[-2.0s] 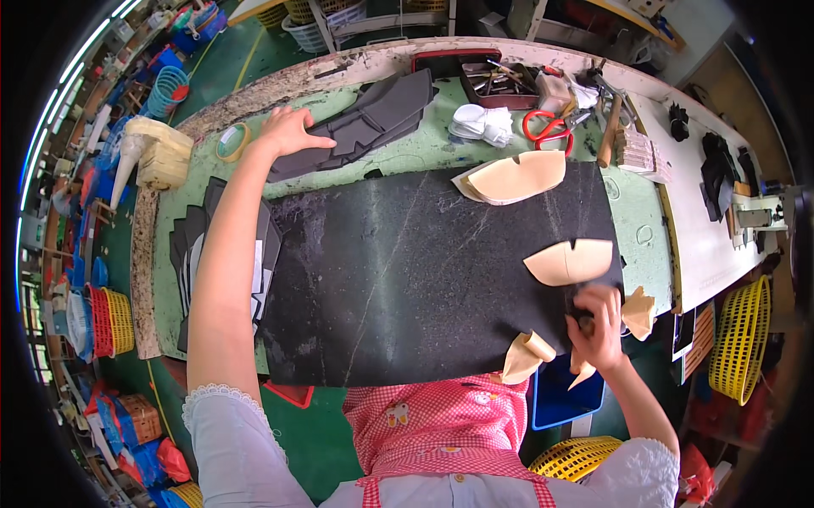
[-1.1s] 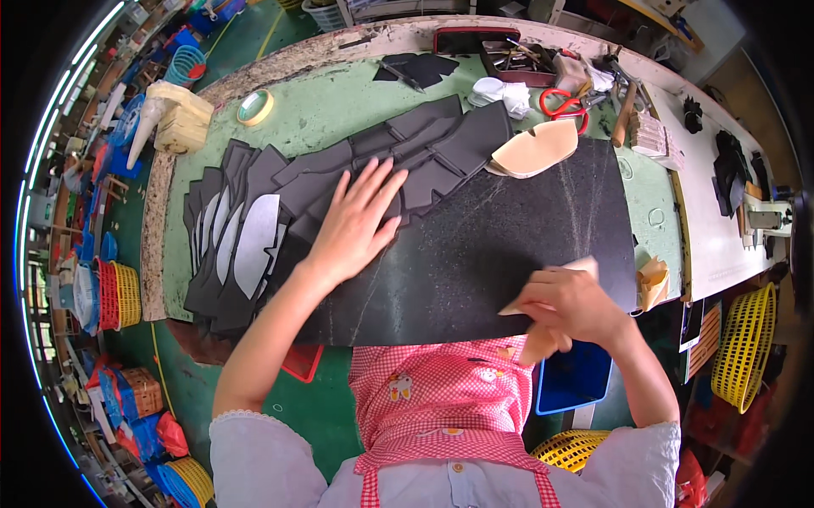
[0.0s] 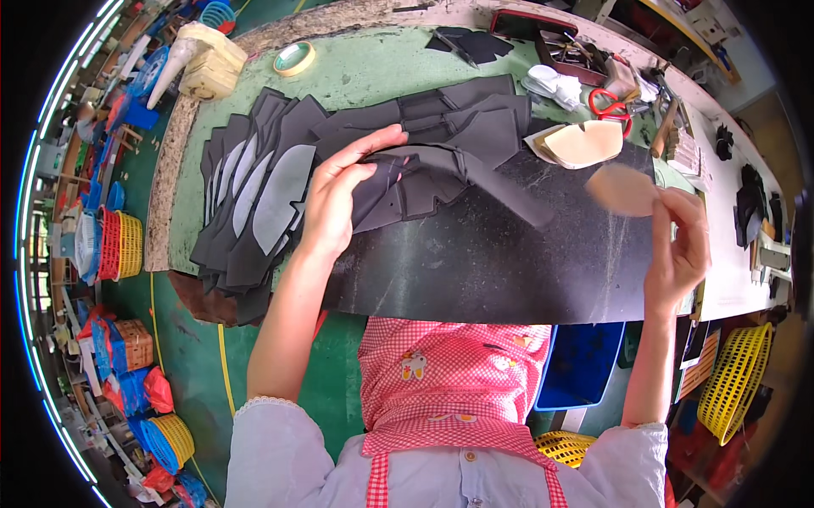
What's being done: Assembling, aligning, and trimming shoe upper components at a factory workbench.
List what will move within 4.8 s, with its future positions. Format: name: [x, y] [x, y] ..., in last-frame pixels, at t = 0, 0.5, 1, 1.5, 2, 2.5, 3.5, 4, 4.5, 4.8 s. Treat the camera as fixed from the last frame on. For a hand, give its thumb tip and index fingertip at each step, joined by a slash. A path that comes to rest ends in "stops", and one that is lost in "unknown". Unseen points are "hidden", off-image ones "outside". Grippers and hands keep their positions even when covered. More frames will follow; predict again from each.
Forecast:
dark gray shoe upper: [426, 163] [398, 133] [188, 107] [357, 146] [360, 137] stops
dark gray shoe upper: [430, 194] [415, 179] [417, 172] [416, 176] [418, 174] [408, 173] [421, 170] [405, 127] [421, 124] [442, 117]
notched adhesive reinforcement patch: [622, 190] [537, 208] stops
left hand: [367, 171]/[395, 134] [371, 142]/[387, 107] [158, 123]/[150, 96] [380, 185]/[391, 144] [387, 188]/[394, 148] [394, 195]/[387, 149] [398, 180]/[378, 173] [365, 136]/[347, 128] [380, 134]/[366, 125] [396, 119]/[384, 108]
right hand: [653, 204]/[656, 191] [452, 242]/[448, 189] [461, 212]/[446, 177] [446, 210]/[455, 205] [436, 210]/[443, 190] [417, 193]/[426, 176] [600, 134]/[587, 170] [537, 208]/[560, 232] [629, 172]/[627, 235] [664, 206]/[661, 251]

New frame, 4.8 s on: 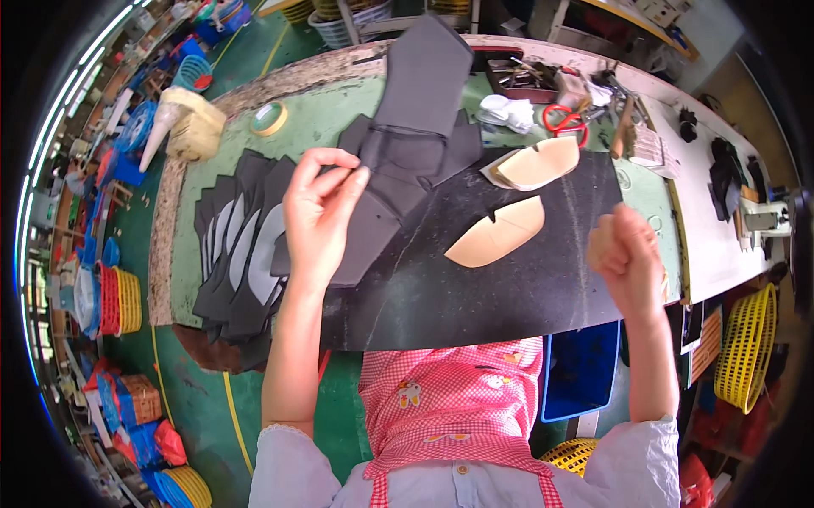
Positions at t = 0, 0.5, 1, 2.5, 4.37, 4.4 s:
dark gray shoe upper: [404, 165] [459, 91] [514, 79] [652, 239] [421, 237] [418, 243]
notched adhesive reinforcement patch: [497, 234] [497, 234] [497, 234] [497, 234] [561, 200] [570, 196]
red-handled scissors: [574, 121] [574, 121] [615, 129] [724, 347] [644, 207] [644, 207]
left hand: [366, 172]/[354, 164] [406, 108]/[394, 97] [452, 77]/[453, 61] [625, 215]/[652, 183] [397, 262]/[425, 232] [401, 274]/[429, 245]
right hand: [622, 208]/[626, 251] [607, 136]/[605, 145] [585, 119]/[591, 132] [718, 334]/[694, 329] [557, 226]/[556, 211] [567, 221]/[567, 205]

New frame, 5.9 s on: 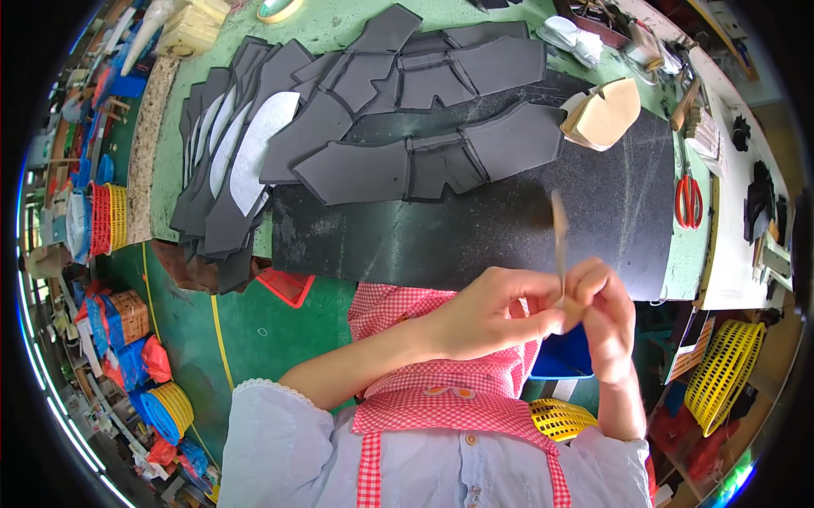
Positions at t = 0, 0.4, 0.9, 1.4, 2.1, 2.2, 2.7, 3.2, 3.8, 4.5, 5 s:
dark gray shoe upper: [443, 165] [443, 165] [443, 165] [444, 138] [443, 197] [442, 204] [443, 202] [444, 208] [452, 224] [429, 214] [206, 161]
notched adhesive reinforcement patch: [561, 254] [461, 307] [439, 161] [442, 166] hidden hidden hidden hidden hidden hidden [209, 139]
curled tan backing paper: hidden [608, 314] [583, 306] [580, 304] hidden hidden hidden hidden hidden hidden hidden
left hand: [553, 328]/[544, 320] [404, 303]/[463, 261] [417, 163]/[391, 183] [412, 165]/[376, 161] [394, 226]/[413, 218] [394, 238]/[413, 230] [395, 240]/[416, 232] [408, 248]/[414, 244] [419, 284]/[418, 277] [394, 278]/[390, 276] [206, 184]/[200, 170]
right hand: [582, 307]/[583, 304] [571, 318]/[573, 271] [476, 158]/[489, 165] [486, 164]/[520, 171] [519, 238]/[501, 218] [520, 256]/[503, 236] [523, 268]/[505, 253] [524, 268]/[506, 255] [497, 182]/[503, 172] [551, 183]/[556, 181] [593, 154]/[600, 132]

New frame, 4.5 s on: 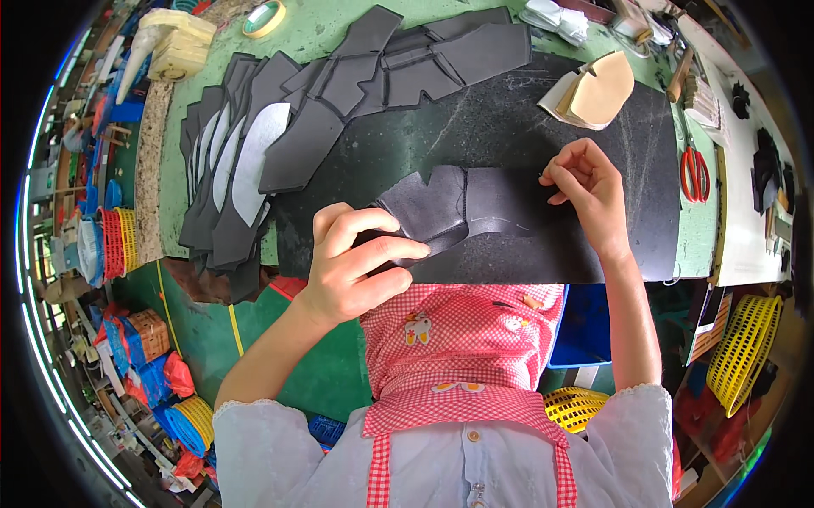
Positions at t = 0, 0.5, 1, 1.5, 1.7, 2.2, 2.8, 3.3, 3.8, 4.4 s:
dark gray shoe upper: [341, 85] [341, 85] [334, 91] [416, 173] [418, 170] [432, 187] stops
dark gray shoe upper: [430, 207] [209, 174] [220, 173] stops
notched adhesive reinforcement patch: hidden [606, 83] [612, 83] [615, 91] [620, 93] [513, 140] [537, 184] [462, 293] [442, 287] [441, 191]
curled tan backing paper: hidden hidden hidden hidden hidden hidden hidden [537, 275] [559, 308] hidden
left hand: [399, 274]/[395, 272] [211, 197]/[204, 183] [369, 95]/[366, 52] [426, 225]/[456, 191] [426, 229]/[456, 211] [497, 185]/[522, 225] [559, 259]/[519, 269] [410, 293]/[449, 256] [378, 291]/[431, 248] [412, 193]/[385, 205]
right hand: [552, 166]/[558, 164] [593, 133]/[599, 110] [592, 125]/[590, 88] [605, 110]/[601, 100] [614, 117]/[609, 107] [538, 212]/[520, 190] [554, 261]/[553, 251] [545, 287]/[550, 224] [553, 315]/[535, 259] [472, 192]/[489, 197]

